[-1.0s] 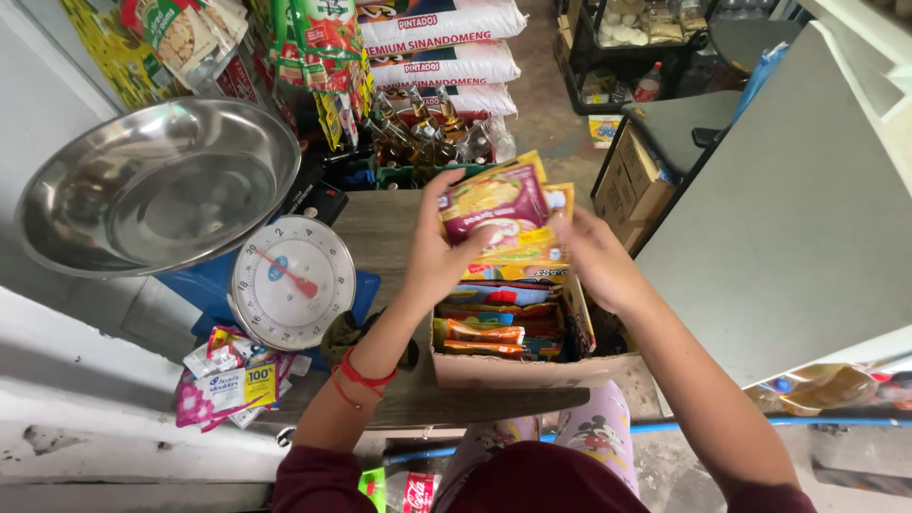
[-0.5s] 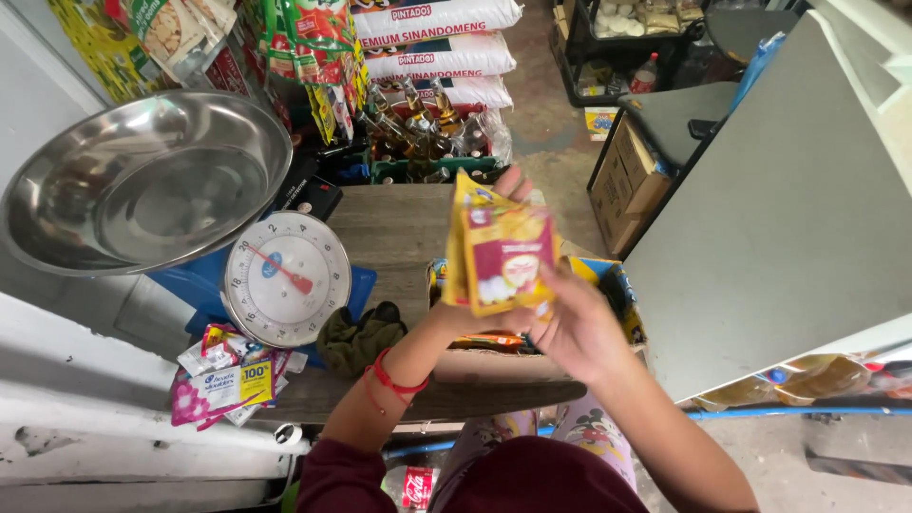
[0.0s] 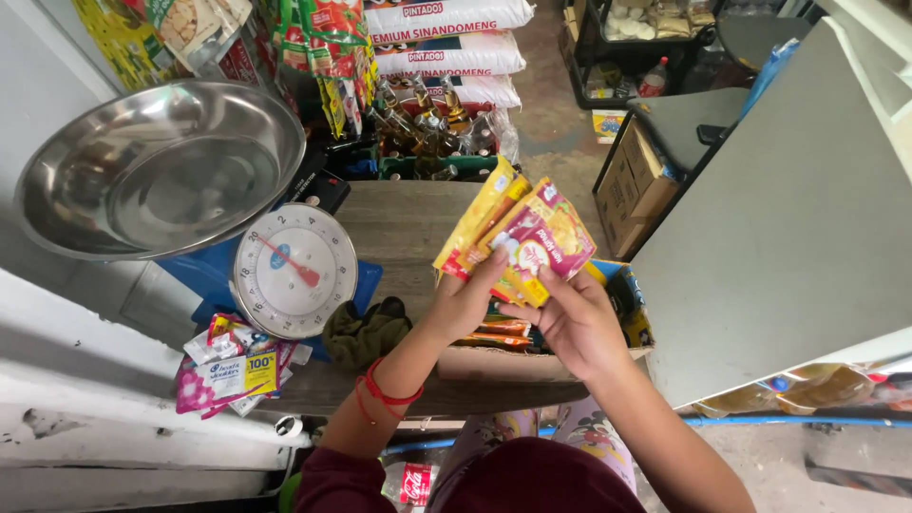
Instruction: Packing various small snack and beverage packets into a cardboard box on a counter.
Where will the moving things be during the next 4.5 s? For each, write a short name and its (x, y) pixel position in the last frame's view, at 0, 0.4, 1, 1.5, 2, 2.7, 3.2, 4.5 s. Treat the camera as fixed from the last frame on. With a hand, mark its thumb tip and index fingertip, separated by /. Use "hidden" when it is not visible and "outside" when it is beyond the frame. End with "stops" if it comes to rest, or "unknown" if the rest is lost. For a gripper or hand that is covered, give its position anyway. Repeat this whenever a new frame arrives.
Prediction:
bunch of yellow and maroon sauce packets: (536, 245) (576, 251) (644, 269) (627, 252) (582, 291) (542, 234) (459, 249) (490, 289)
yellow Cheez Whiz packet: (476, 217) (495, 227) (515, 241) (516, 269) (516, 308) hidden hidden hidden
left hand: (502, 256)/(512, 224) (489, 259)/(502, 242) (475, 261)/(475, 231) (504, 290)/(498, 266) (531, 332)/(524, 315) (497, 244)/(489, 205) (433, 243)/(418, 213) (427, 337)/(381, 297)
right hand: (542, 267)/(529, 248) (584, 269)/(588, 253) (653, 288)/(657, 276) (636, 274)/(625, 263) (603, 304)/(593, 292) (548, 255)/(573, 216) (485, 266)/(493, 228) (499, 291)/(490, 268)

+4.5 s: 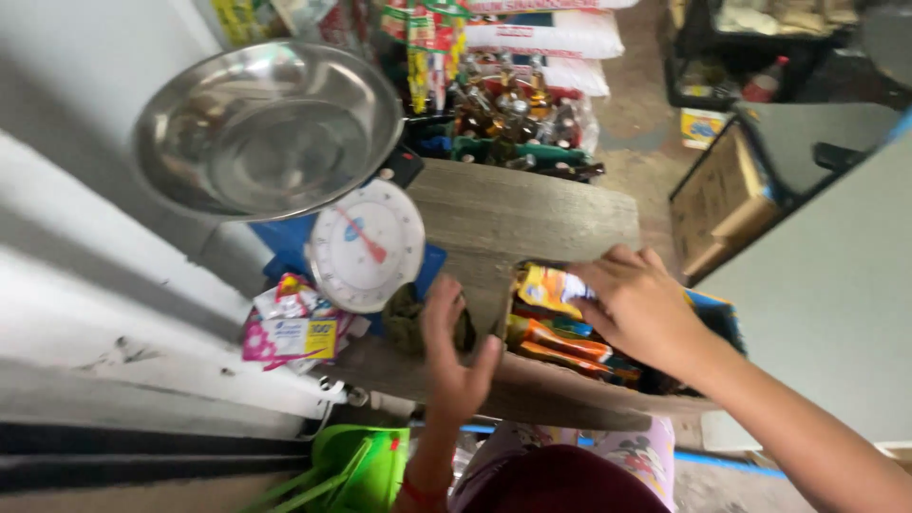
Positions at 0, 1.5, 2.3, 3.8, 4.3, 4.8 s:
bunch of yellow and maroon sauce packets: (556, 291) (467, 128) stops
open cardboard box of packets: (616, 349) (606, 302) (499, 169) stops
olive green cloth: (413, 319) (413, 319) (413, 319) (543, 347) (538, 342) (537, 338)
pink and white shampoo sachet: (289, 339) (289, 339) (275, 334) (517, 308) stops
small metal key: hidden hidden hidden (492, 326) (466, 297) (440, 267)
left hand: (494, 336)/(453, 288) (542, 331)/(496, 268) (316, 343)/(292, 328) (492, 343)/(482, 322) (446, 297)/(436, 277) (557, 423)/(543, 375)
right hand: (575, 301)/(570, 275) (627, 347)/(651, 315) (516, 181)/(537, 156) (545, 369)/(547, 331) (542, 371)/(532, 330) (549, 369)/(531, 332)

